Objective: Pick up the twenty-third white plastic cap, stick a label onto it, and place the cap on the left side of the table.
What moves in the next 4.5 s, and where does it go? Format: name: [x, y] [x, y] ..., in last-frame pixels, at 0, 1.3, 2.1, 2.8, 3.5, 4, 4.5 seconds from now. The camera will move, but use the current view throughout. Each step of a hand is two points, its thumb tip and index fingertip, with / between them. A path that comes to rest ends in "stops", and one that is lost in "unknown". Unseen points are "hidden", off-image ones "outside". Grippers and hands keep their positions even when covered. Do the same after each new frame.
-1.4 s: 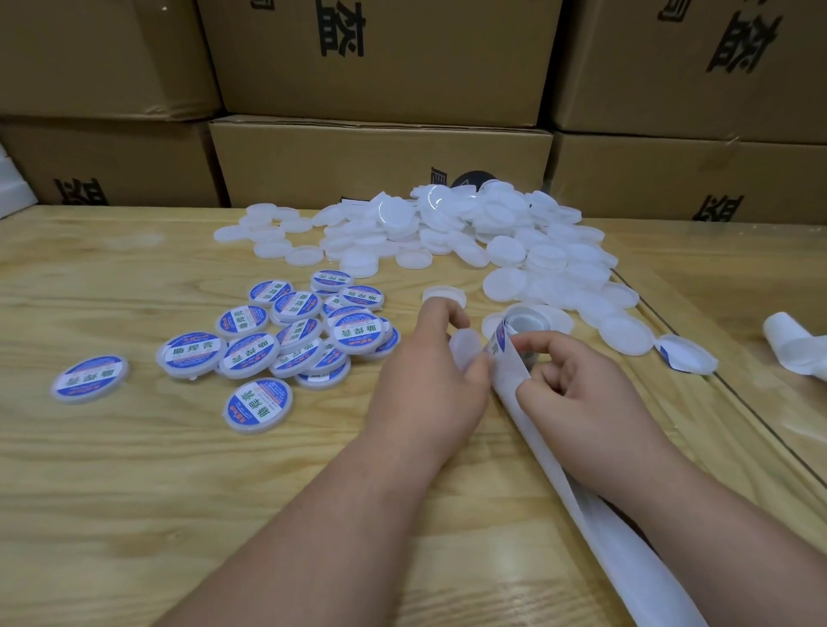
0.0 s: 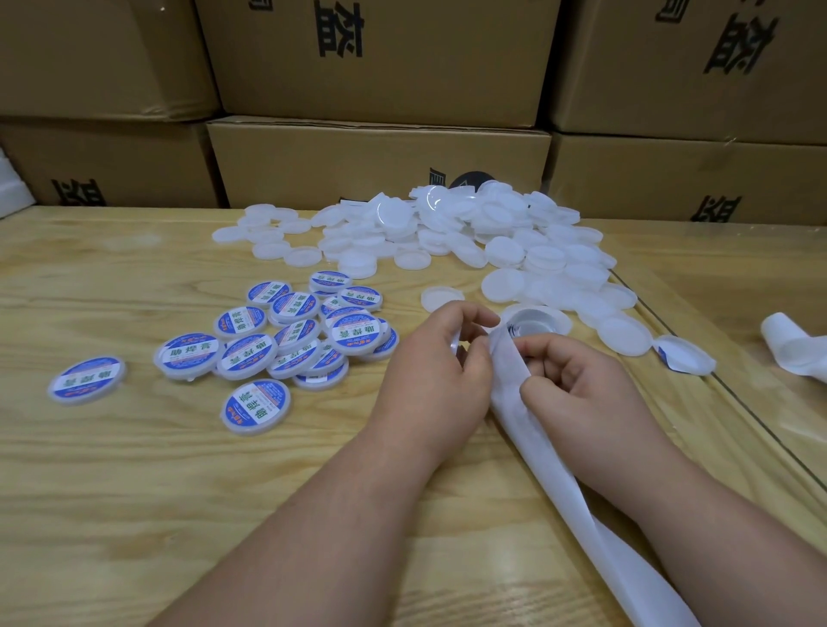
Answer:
white plastic cap: [456, 341] [429, 335] [444, 325] [450, 327] [460, 338] [461, 337] [423, 316]
label roll with trailing backing strip: [532, 330] [508, 341] stops
round blue and white label: hidden [493, 336] [510, 326] [530, 332] [469, 338] [464, 337] [423, 316]
left hand: [484, 337]/[501, 324] [461, 336]/[478, 336] [464, 316]/[482, 289] [451, 328]/[468, 291] [454, 340]/[481, 307] [453, 347]/[483, 307] [448, 326]/[436, 288]
right hand: [525, 384]/[490, 355] [513, 358]/[517, 356] [534, 338]/[535, 349] [551, 345]/[561, 357] [518, 362]/[480, 359] [510, 367]/[477, 361] [510, 374]/[476, 350]

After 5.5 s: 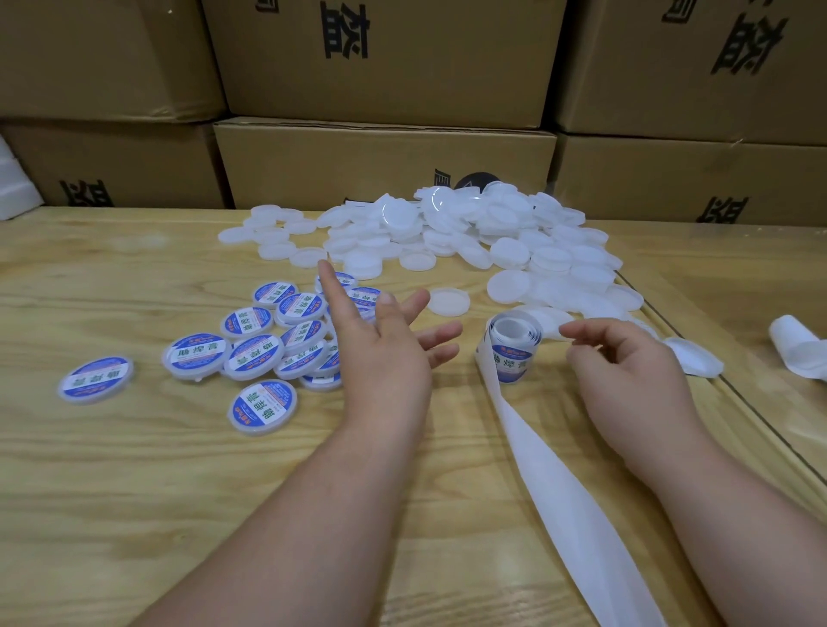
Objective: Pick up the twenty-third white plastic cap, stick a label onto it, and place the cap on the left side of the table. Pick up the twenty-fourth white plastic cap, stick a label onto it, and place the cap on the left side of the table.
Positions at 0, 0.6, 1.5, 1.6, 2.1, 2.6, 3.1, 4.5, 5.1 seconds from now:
white plastic cap: hidden hidden hidden hidden [507, 379] [492, 379] [465, 372] [492, 375] [484, 371]
label roll with trailing backing strip: [513, 345] [513, 345] [566, 351] [564, 355] [571, 373] [570, 374] [555, 362] [563, 345] [563, 341]
round blue and white label: hidden hidden hidden hidden hidden hidden hidden [530, 355] [497, 349]
left hand: [378, 285]/[315, 253] [461, 347]/[479, 298] [547, 330]/[544, 283] [541, 329]/[541, 287] [532, 392]/[499, 336] [513, 402]/[476, 402] [496, 358]/[481, 373] [518, 366]/[531, 345] [517, 359]/[522, 360]
right hand: [577, 351]/[560, 330] [559, 347]/[555, 335] [556, 337]/[557, 334] [556, 338]/[556, 338] [558, 344]/[549, 363] [529, 369]/[586, 425] [507, 403]/[549, 429] [534, 383]/[514, 362] [520, 370]/[506, 373]

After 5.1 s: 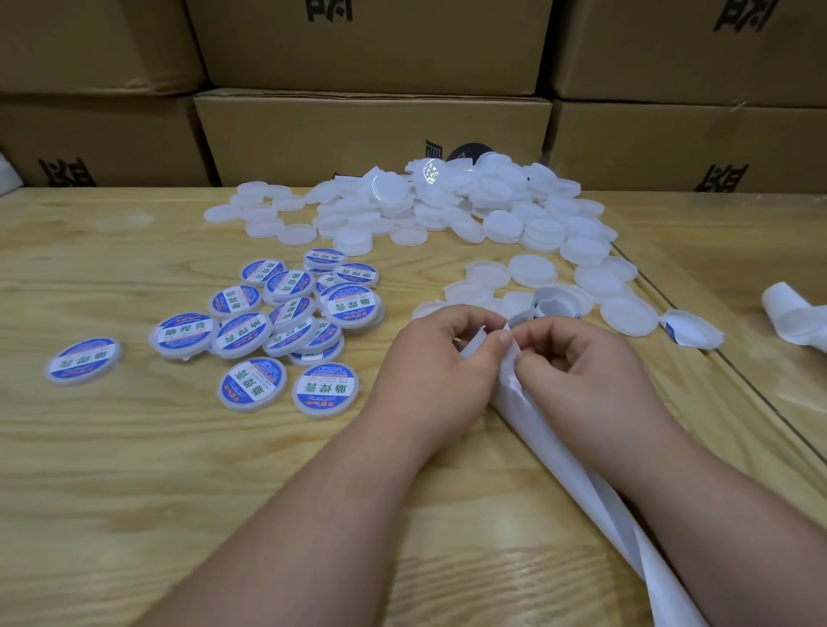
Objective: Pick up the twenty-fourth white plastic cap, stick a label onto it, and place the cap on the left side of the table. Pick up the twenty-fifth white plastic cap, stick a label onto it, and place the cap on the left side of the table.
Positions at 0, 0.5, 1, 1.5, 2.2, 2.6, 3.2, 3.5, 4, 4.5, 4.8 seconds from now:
white plastic cap: [473, 344] [413, 313] [436, 319] [445, 339] [455, 325] [457, 325] [437, 309] [421, 302] [382, 331] [348, 357] [348, 357]
white plastic cap: [430, 312] [430, 312] [430, 312] [430, 312] [430, 312] [430, 312] [430, 312] [430, 312] [430, 312] [430, 312] [463, 341]
label roll with trailing backing strip: [549, 310] [531, 296] [536, 311] stops
round blue and white label: [486, 322] [458, 317] [490, 323] [502, 308] [463, 327] [462, 326] [437, 309] [421, 302] [382, 331] [348, 356] [348, 356]
left hand: [506, 331]/[511, 332] [427, 316]/[456, 296] [450, 323]/[484, 315] [459, 329]/[483, 278] [441, 293]/[477, 288] [453, 311]/[479, 290] [461, 329]/[458, 282] [388, 261]/[416, 263] [352, 283]/[275, 258] [450, 331]/[479, 298] [473, 349]/[476, 307]
right hand: [509, 342]/[495, 345] [537, 352]/[523, 321] [516, 339]/[511, 321] [529, 320]/[528, 328] [525, 333]/[484, 340] [522, 330]/[485, 340] [521, 336]/[466, 337] [531, 329]/[475, 328] [531, 326]/[483, 321] [501, 342]/[484, 334] [507, 336]/[496, 343]

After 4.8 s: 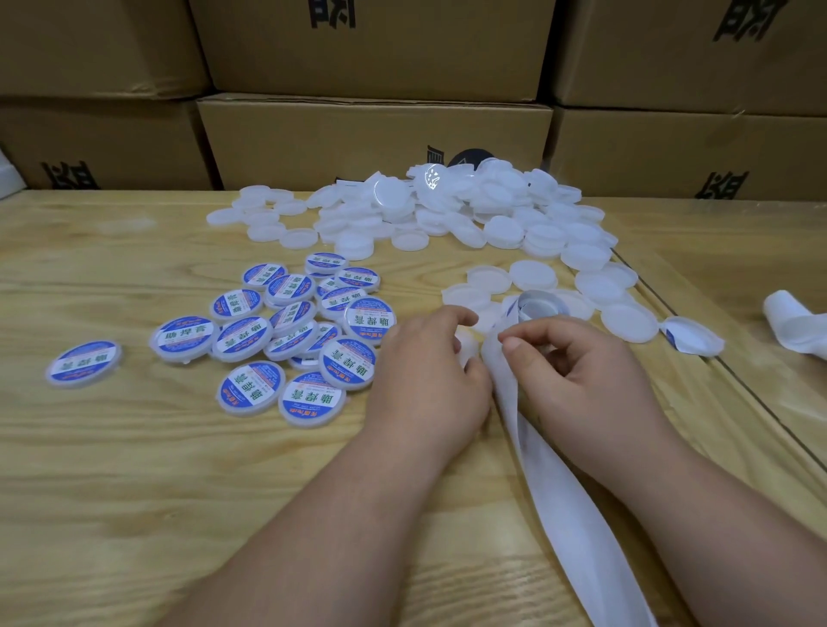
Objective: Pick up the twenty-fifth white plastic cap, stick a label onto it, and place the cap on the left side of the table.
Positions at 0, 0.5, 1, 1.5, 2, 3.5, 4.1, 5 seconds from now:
white plastic cap: [464, 346] [467, 351] [470, 355] [438, 313] [457, 332] [469, 336] [412, 311] [436, 319]
label roll with trailing backing strip: [538, 313] [533, 314] [531, 314] [529, 316] [526, 316] [546, 309] [523, 289] [502, 309]
round blue and white label: hidden [508, 318] [506, 320] [502, 324] [503, 337] hidden [453, 308] [487, 327]
left hand: [473, 354]/[477, 312] [476, 358]/[489, 330] [474, 369]/[476, 321] [414, 277]/[457, 279] [495, 333]/[488, 312] [524, 338]/[509, 313] [437, 313]/[444, 285] [459, 327]/[481, 312]
right hand: [508, 342]/[497, 349] [504, 351]/[528, 348] [509, 348]/[524, 336] [505, 346]/[513, 317] [492, 361]/[497, 347] [512, 354]/[498, 343] [535, 361]/[519, 324] [506, 347]/[504, 336]

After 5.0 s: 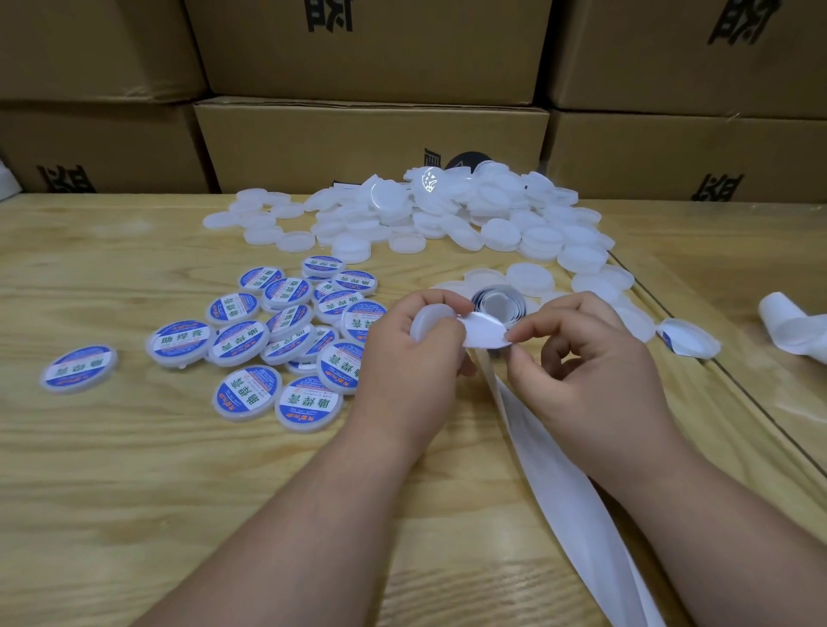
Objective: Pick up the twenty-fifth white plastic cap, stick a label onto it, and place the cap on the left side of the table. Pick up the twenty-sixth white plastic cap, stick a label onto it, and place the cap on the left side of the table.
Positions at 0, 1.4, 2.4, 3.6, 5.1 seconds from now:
white plastic cap: [433, 323] [467, 329] [406, 307] [378, 342] [378, 342]
white plastic cap: [452, 291] [452, 291] [452, 291] [452, 291] [469, 286]
label roll with trailing backing strip: [499, 310] [499, 310] [499, 310] [491, 319] [537, 348]
round blue and white label: [483, 331] [472, 327] [406, 307] [378, 340] [378, 340]
left hand: [455, 331]/[477, 316] [460, 288]/[491, 291] [452, 274]/[435, 277] [441, 328]/[451, 285] [472, 283]/[429, 264]
right hand: [503, 350]/[501, 340] [515, 341]/[491, 349] [547, 322]/[513, 310] [477, 377]/[494, 381] [548, 307]/[554, 343]

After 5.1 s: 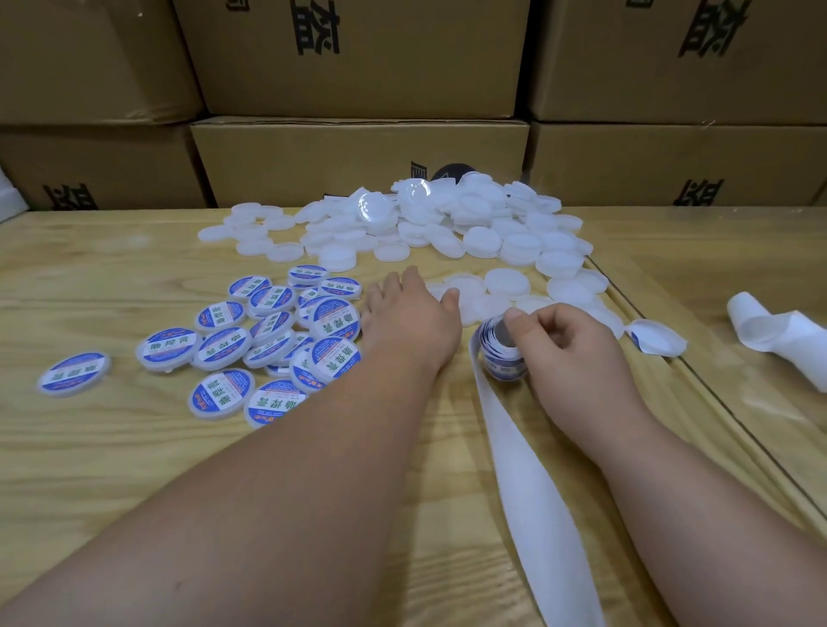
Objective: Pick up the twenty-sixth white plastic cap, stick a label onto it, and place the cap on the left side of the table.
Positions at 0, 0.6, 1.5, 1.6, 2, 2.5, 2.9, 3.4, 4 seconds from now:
white plastic cap: [438, 291] [415, 284] [432, 361] [409, 349] [436, 355] [437, 356] [439, 359] [402, 342] [394, 340]
label roll with trailing backing strip: [503, 348] [494, 348] [506, 334] [505, 335] [496, 330] [500, 332] [515, 330] [499, 306] [488, 319]
round blue and white label: hidden hidden hidden hidden hidden [474, 353] [459, 346] [442, 336] [450, 335]
left hand: [448, 288]/[409, 271] [418, 282]/[415, 267] [434, 364]/[470, 341] [424, 351]/[451, 323] [481, 358]/[481, 346] [462, 351]/[475, 351] [472, 350]/[479, 350] [415, 337]/[438, 328] [415, 341]/[447, 329]
right hand: [511, 309]/[520, 343] [527, 306]/[547, 376] [468, 358]/[476, 375] [474, 362]/[480, 378] [480, 368]/[467, 375] [488, 380]/[466, 374] [476, 374]/[459, 375] [498, 373]/[484, 354] [485, 354]/[473, 348]

